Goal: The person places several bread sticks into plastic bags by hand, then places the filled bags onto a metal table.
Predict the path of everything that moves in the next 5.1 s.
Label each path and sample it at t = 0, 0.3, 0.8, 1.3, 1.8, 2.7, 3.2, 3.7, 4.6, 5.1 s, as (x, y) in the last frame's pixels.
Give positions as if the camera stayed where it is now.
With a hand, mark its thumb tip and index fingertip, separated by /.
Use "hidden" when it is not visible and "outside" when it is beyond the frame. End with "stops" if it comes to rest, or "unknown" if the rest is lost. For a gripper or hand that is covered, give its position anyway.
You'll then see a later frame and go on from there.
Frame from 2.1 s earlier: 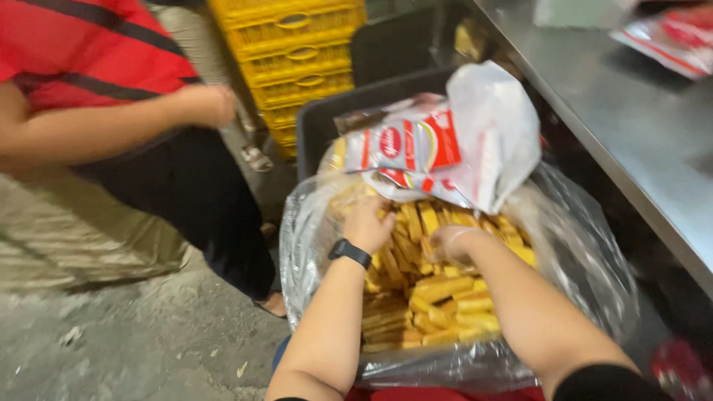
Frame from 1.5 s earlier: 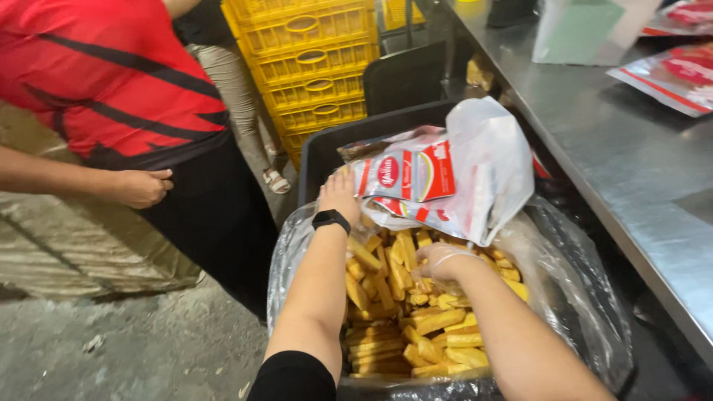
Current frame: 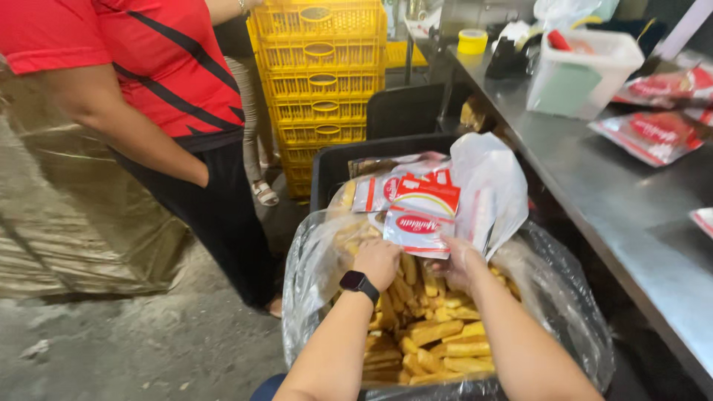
red and clear printed plastic bag: (421, 216) (408, 213) (399, 224) (378, 216) (368, 254) (374, 250) (354, 241) (348, 260) (405, 219) (417, 232)
left hand: (397, 256)/(399, 253) (401, 251)/(399, 249) (416, 258)/(417, 265) (412, 256)/(410, 257) (408, 263)/(407, 261) (414, 269)/(409, 271) (399, 252)/(399, 252) (410, 267)/(408, 263) (397, 251)/(396, 243) (372, 233)/(365, 234)
right hand: (439, 230)/(429, 240) (408, 257)/(407, 244) (413, 249)/(410, 249) (416, 256)/(418, 252) (410, 257)/(407, 255) (423, 250)/(425, 250) (394, 255)/(395, 246) (403, 249)/(399, 238) (419, 245)/(428, 242) (461, 222)/(454, 223)

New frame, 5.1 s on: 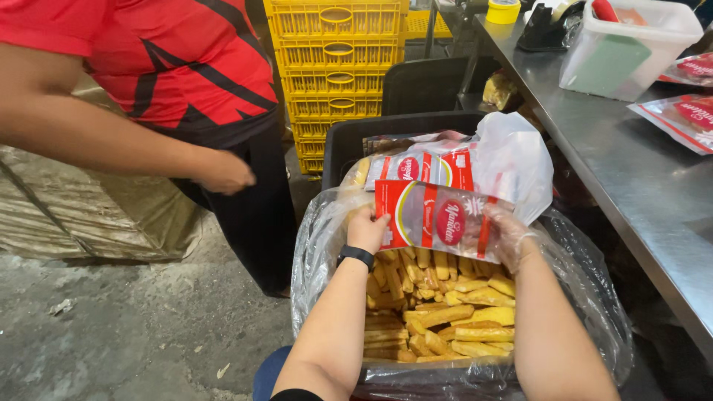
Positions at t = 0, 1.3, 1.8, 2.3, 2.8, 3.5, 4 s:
red and clear printed plastic bag: (436, 217) (436, 216) (439, 215) (431, 216) (433, 220) (432, 187) (380, 191)
left hand: (388, 216)/(381, 217) (375, 206)/(378, 206) (376, 206)/(379, 209) (369, 208)/(373, 212) (371, 206)/(376, 214) (366, 195)/(363, 195) (400, 213)/(401, 205)
right hand: (484, 208)/(476, 208) (504, 208)/(489, 215) (510, 197)/(496, 200) (486, 215)/(474, 208) (483, 216)/(470, 211) (495, 199)/(471, 192) (426, 225)/(404, 232)

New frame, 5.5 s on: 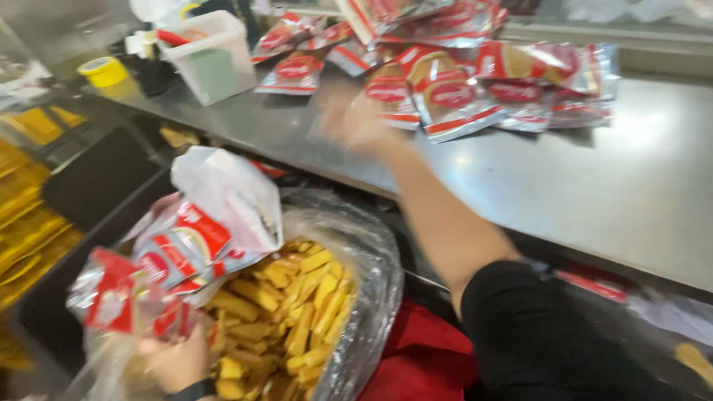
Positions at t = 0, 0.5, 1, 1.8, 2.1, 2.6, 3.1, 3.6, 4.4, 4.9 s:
red and clear printed plastic bag: (131, 299) (103, 287) (135, 266) (143, 261) (175, 256) (223, 258) stops
left hand: (198, 320)/(153, 314) (179, 291)/(158, 293) (196, 276)/(154, 283) (202, 284)/(146, 285) (208, 283)/(176, 284) (248, 303)/(216, 284) (247, 306)/(215, 286) (245, 305)/(203, 280) (248, 304)/(209, 281) (249, 303)/(210, 278)
right hand: (312, 143)/(305, 129) (550, 31)/(558, 22) (298, 135)/(303, 127) (288, 283)/(282, 268) (285, 283)/(280, 268) (287, 281)/(283, 268) (286, 282)/(282, 268) (288, 281)/(285, 267) (290, 278)/(288, 263) (293, 257)/(291, 246)

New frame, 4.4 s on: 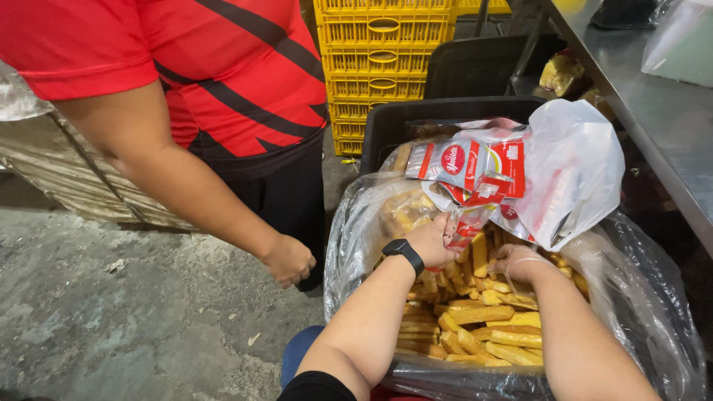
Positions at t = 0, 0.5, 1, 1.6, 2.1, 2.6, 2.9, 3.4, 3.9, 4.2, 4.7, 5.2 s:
left hand: (457, 258)/(447, 214) (458, 258)/(449, 213) (458, 258)/(451, 213) (459, 254)/(453, 210) (460, 251)/(454, 215) (460, 252)/(452, 208) (458, 250)/(451, 208) (461, 248)/(451, 204) (458, 244)/(449, 200) stops
right hand: (490, 269)/(498, 256) (512, 258)/(518, 247) (508, 260)/(522, 230) (484, 266)/(508, 248) (486, 268)/(501, 248) (485, 275)/(502, 254) (475, 277)/(491, 256) (477, 277)/(498, 244) (480, 291)/(496, 245) (486, 275)/(493, 235) (495, 275)/(489, 241) (493, 265)/(488, 237)

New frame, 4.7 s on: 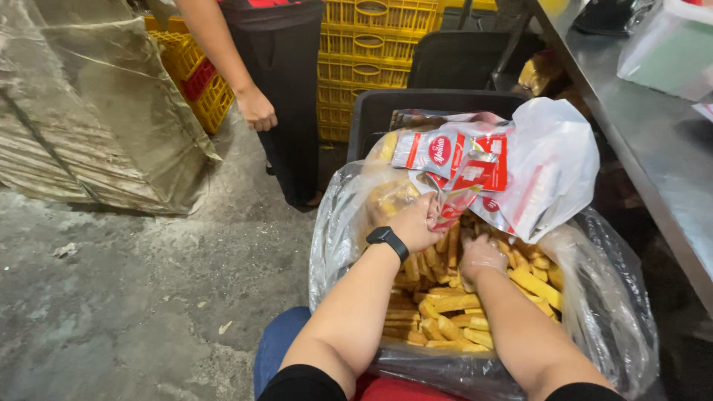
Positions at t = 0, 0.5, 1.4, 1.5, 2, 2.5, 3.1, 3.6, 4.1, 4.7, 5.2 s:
red and clear printed plastic bag: (459, 195) (456, 194) (461, 197) (457, 203) (460, 214) (459, 217) (460, 217) (463, 219) (464, 218) (465, 217) (461, 201)
left hand: (440, 236)/(433, 196) (439, 239)/(429, 192) (437, 239)/(432, 201) (437, 247)/(431, 214) (438, 260)/(430, 229) (439, 264)/(429, 230) (440, 263)/(431, 229) (440, 264)/(432, 225) (440, 264)/(432, 224) (439, 264)/(432, 226) (443, 242)/(434, 198)
right hand: (471, 271)/(467, 238) (470, 261)/(466, 235) (468, 268)/(460, 242) (462, 266)/(459, 241) (456, 265)/(466, 247) (456, 268)/(467, 247) (457, 268)/(467, 249) (457, 270)/(467, 251) (458, 269)/(465, 251) (459, 269)/(468, 246) (490, 257)/(484, 243)

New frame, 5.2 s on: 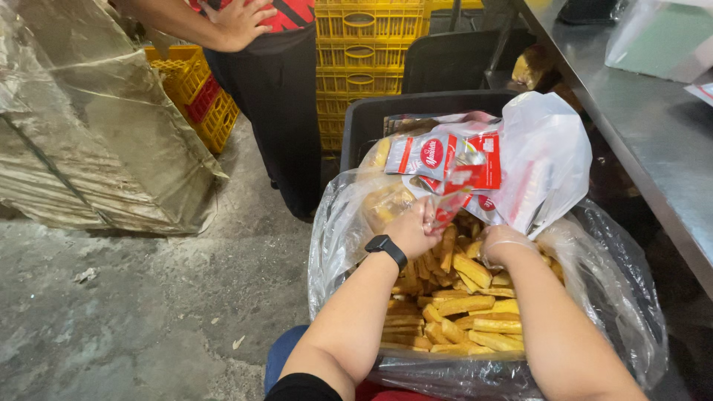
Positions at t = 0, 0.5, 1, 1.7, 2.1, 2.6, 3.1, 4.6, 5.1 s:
red and clear printed plastic bag: (455, 198) (363, 166) (363, 176) (365, 176) (381, 162) (379, 176) (374, 165) (371, 170) (377, 171)
handful of yellow bread sticks: hidden (480, 201) (480, 186) (525, 191) outside (611, 123) (465, 234) hidden hidden
left hand: (439, 240)/(428, 197) (406, 191)/(394, 184) (384, 178)/(385, 178) (399, 195)/(393, 199) (410, 171)/(408, 171) (414, 186)/(402, 181) (404, 186)/(397, 192) (404, 184)/(380, 172) (409, 187)/(387, 176)
right hand: (490, 252)/(484, 239) (501, 205)/(501, 191) (482, 210)/(489, 181) (523, 209)/(525, 195) unknown

